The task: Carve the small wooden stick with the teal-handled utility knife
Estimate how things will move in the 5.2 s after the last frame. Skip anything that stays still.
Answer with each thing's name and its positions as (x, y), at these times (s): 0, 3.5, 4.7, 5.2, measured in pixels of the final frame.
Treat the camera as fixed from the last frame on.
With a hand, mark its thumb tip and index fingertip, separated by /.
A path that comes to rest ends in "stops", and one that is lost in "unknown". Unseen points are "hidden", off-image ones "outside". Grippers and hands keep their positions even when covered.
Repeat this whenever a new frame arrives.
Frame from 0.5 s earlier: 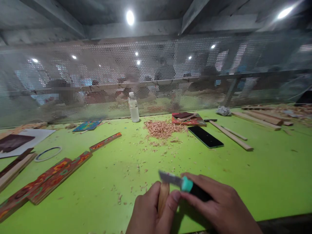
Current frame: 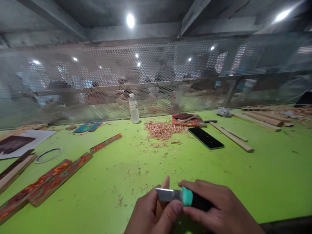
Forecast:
teal and black utility knife: (187, 197) (188, 202) (189, 202) (198, 174)
left hand: (181, 199)/(176, 195) (187, 204)/(182, 201) unknown
right hand: (180, 207)/(177, 191) (182, 214)/(176, 190) (183, 211)/(177, 189) (191, 177)/(190, 170)

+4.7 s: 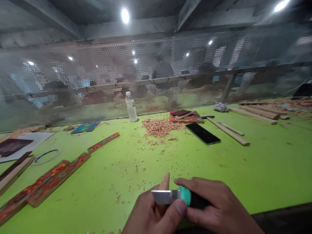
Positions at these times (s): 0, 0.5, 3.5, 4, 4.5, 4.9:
teal and black utility knife: (184, 196) (193, 169) (195, 170) (183, 193) (185, 191) (198, 164)
right hand: (179, 205)/(173, 184) (186, 173)/(186, 166) (186, 177)/(185, 169) (177, 206)/(174, 186) (179, 202)/(176, 182) (187, 172)/(188, 166)

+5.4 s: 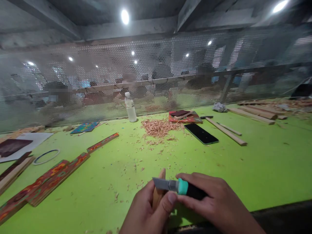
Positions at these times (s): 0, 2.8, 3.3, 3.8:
teal and black utility knife: (182, 187) (191, 176) (185, 193) (189, 183)
right hand: (177, 194)/(175, 181) (184, 184)/(182, 172) (182, 204)/(174, 186) (182, 191)/(179, 177)

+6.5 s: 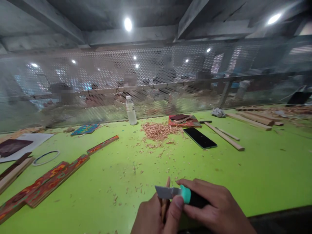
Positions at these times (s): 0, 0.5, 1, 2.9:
teal and black utility knife: (185, 194) (192, 173) (191, 178) (197, 175)
right hand: (182, 203)/(174, 187) (184, 176)/(185, 173) (184, 181)/(183, 176) (191, 176)/(191, 170)

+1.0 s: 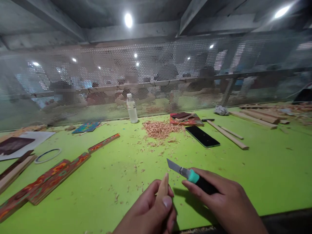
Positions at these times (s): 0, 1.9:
teal and black utility knife: (193, 177) (200, 174)
right hand: (186, 180)/(185, 175) (194, 175)/(194, 169)

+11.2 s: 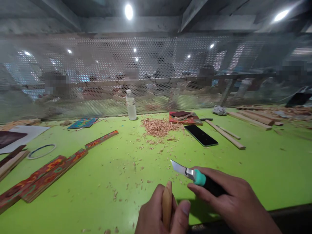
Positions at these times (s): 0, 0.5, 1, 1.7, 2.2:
small tapered wooden stick: hidden hidden hidden (152, 190) (155, 197)
teal and black utility knife: (199, 178) (188, 180) (188, 181) (187, 182) (186, 190)
right hand: (190, 182)/(190, 174) (181, 184)/(183, 179) (180, 186)/(183, 180) (181, 188)/(183, 181) (179, 199)/(178, 185)

